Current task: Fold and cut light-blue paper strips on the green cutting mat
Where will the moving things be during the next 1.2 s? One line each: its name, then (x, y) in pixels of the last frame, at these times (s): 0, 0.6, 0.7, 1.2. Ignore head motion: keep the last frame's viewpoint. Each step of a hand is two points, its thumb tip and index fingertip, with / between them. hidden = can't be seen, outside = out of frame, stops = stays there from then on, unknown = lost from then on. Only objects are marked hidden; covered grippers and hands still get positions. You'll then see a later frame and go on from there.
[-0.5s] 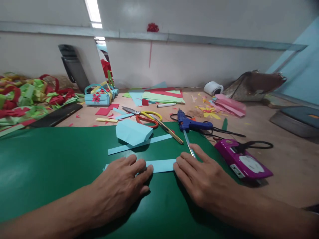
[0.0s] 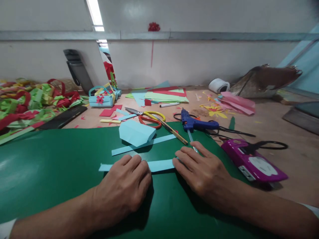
left hand: (148, 177)/(150, 177) (138, 173)/(140, 180) (137, 170)/(138, 179) (132, 165)/(129, 177)
right hand: (182, 163)/(175, 162) (177, 162)/(177, 173) (177, 161)/(178, 172) (175, 159)/(181, 171)

